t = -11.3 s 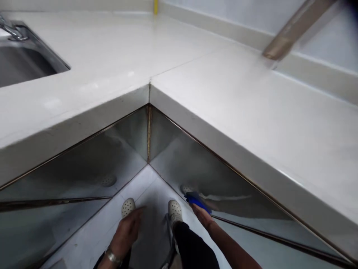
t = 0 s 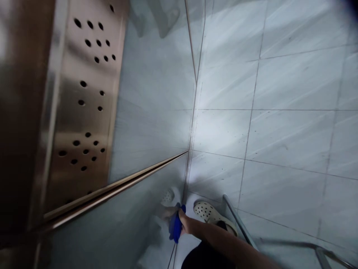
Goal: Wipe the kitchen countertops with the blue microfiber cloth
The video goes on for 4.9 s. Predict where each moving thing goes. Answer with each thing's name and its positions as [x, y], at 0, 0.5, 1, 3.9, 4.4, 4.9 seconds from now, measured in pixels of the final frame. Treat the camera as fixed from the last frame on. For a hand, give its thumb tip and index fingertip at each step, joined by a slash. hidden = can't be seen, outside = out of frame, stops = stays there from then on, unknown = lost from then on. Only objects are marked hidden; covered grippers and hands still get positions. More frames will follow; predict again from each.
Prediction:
blue microfiber cloth: hidden hidden [161, 175] hidden hidden outside

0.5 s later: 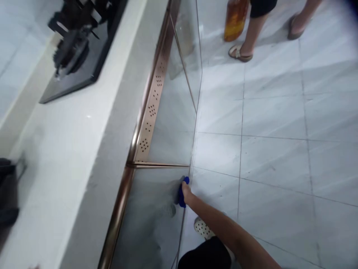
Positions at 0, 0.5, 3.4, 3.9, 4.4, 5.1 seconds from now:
blue microfiber cloth: hidden [167, 173] outside outside outside hidden

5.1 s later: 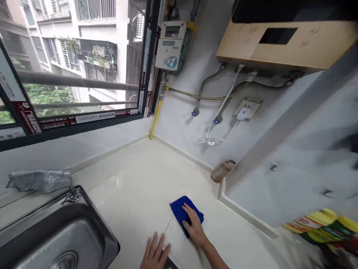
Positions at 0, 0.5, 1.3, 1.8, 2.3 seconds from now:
blue microfiber cloth: [186, 214] [186, 217] [200, 218] [192, 196] [176, 213]
right hand: [185, 219]/[182, 208] [192, 226]/[192, 217] [209, 208]/[203, 206] [205, 198]/[200, 192] [207, 236]/[203, 243]

